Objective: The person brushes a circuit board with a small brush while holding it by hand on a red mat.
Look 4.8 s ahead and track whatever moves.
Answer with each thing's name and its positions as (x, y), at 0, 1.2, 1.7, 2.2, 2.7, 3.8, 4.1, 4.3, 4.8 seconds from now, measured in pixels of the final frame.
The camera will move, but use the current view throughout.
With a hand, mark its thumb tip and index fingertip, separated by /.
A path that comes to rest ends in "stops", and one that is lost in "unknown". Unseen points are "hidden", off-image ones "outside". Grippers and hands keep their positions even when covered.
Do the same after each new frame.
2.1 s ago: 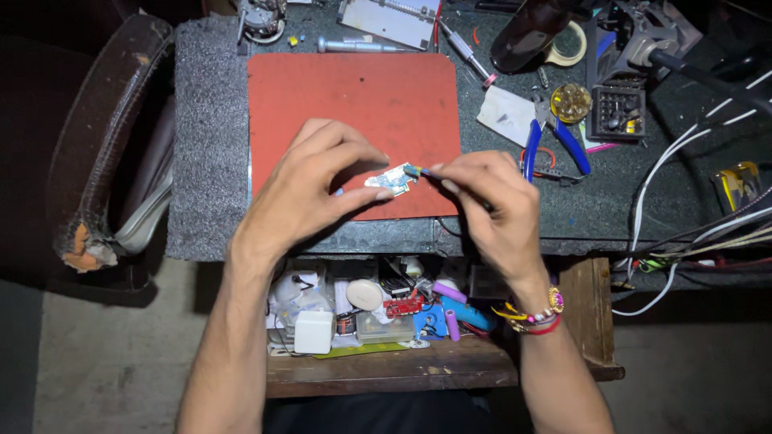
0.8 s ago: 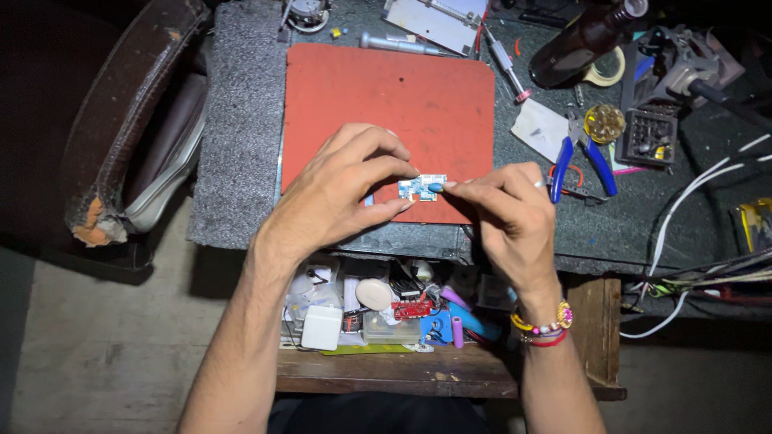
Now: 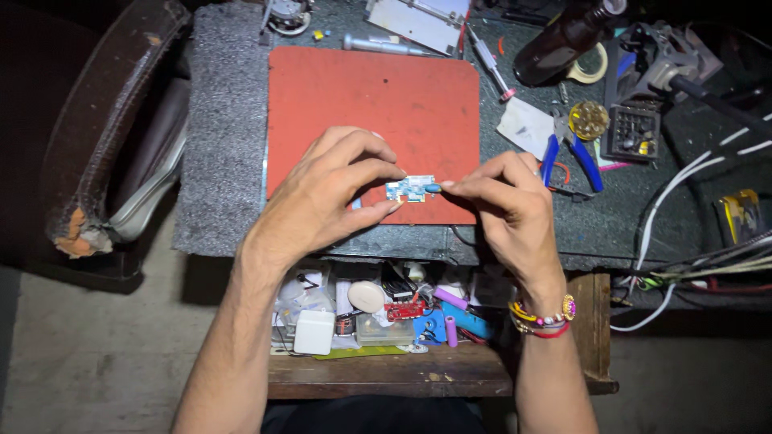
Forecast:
small blue and green toothbrush: (435, 188) (403, 193) (423, 188) (410, 190) (397, 184) (402, 187) (405, 185) (404, 186) (406, 178)
right hand: (480, 202)/(447, 181) (448, 208)/(417, 191) (453, 196)/(435, 184) (440, 205)/(422, 189) (436, 209)/(411, 187) (429, 214)/(411, 189) (424, 218)/(415, 191) (418, 217)/(411, 192) (414, 220)/(411, 185)

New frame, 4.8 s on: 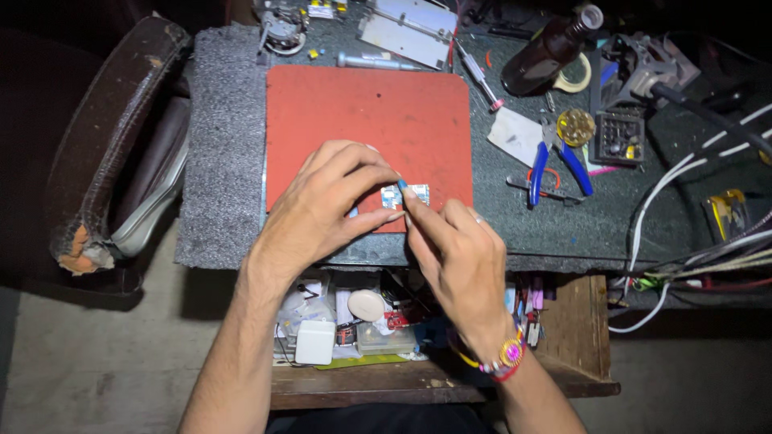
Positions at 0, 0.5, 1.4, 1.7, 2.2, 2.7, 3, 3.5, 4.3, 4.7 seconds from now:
small blue and green toothbrush: (403, 186) (406, 182) (417, 191) (424, 185) (425, 183) (429, 190) (427, 179) (427, 177) (422, 181) (419, 181)
right hand: (411, 227)/(408, 193) (410, 227)/(406, 189) (414, 240)/(419, 195) (421, 231)/(424, 191) (421, 229)/(425, 189) (426, 235)/(429, 197) (424, 222)/(426, 184) (421, 221)/(424, 182) (419, 226)/(424, 187) (417, 227)/(420, 185)

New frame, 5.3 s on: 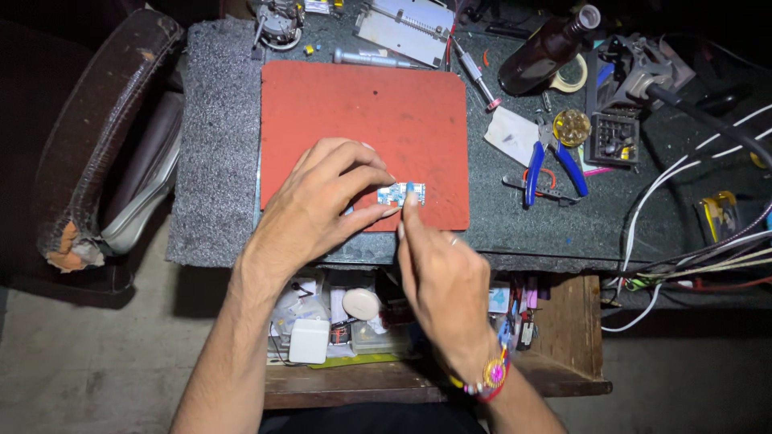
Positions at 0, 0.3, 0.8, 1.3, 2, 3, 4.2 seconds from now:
small blue and silver circuit board: (401, 194) (403, 195) (401, 193) (404, 194) (421, 199) (472, 224) (430, 223)
small blue and green toothbrush: (410, 189) (408, 180) (406, 179) (407, 182) (429, 195) (479, 225) (444, 230)
left hand: (387, 211)/(385, 181) (381, 205)/(386, 181) (379, 204)/(386, 180) (382, 202)/(386, 179) (398, 205)/(405, 186) (453, 211)/(460, 194) (415, 213)/(405, 177)
right hand: (404, 237)/(410, 193) (404, 229)/(406, 187) (403, 229)/(404, 185) (405, 232)/(407, 188) (422, 246)/(425, 205) (463, 266)/(473, 229) (438, 285)/(446, 239)

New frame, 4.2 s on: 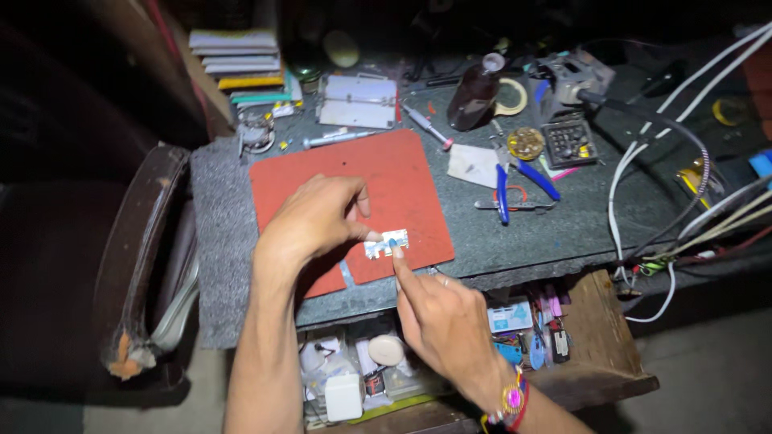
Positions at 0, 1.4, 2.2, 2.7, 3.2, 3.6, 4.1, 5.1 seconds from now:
small blue and green toothbrush: (393, 245) (393, 238) (394, 232) (446, 271) (449, 271) (445, 271) (434, 268) (425, 278)
left hand: (372, 238)/(356, 213) (371, 241)/(346, 225) (370, 241)/(345, 223) (386, 253)/(371, 216) (411, 257)/(415, 245) (360, 243)/(370, 211) (384, 271)/(391, 241) (373, 267)/(375, 236)
right hand: (403, 292)/(396, 251) (402, 282)/(394, 242) (403, 276)/(395, 235) (448, 290)/(447, 252) (447, 287)/(453, 242) (444, 288)/(451, 243) (438, 289)/(439, 249) (428, 297)/(429, 259)

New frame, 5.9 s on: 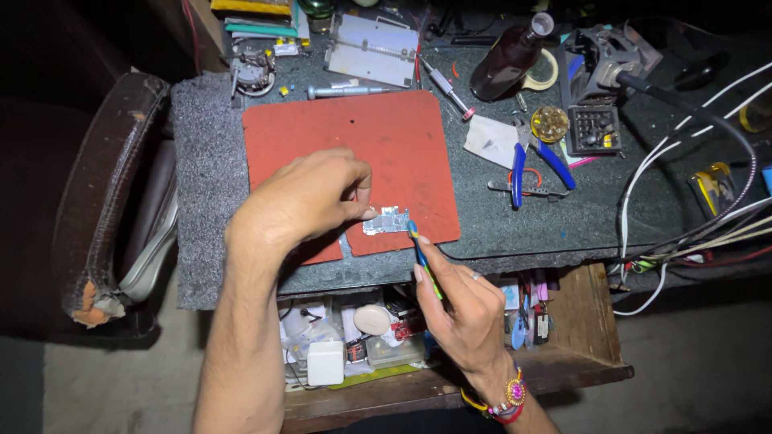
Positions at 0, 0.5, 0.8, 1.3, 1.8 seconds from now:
small blue and green toothbrush: (420, 251) (403, 228) (403, 227) (400, 225) (389, 205)
right hand: (419, 273)/(424, 236) (407, 270)/(406, 236) (407, 272)/(404, 238) (403, 274)/(400, 232) (395, 252)/(391, 212)

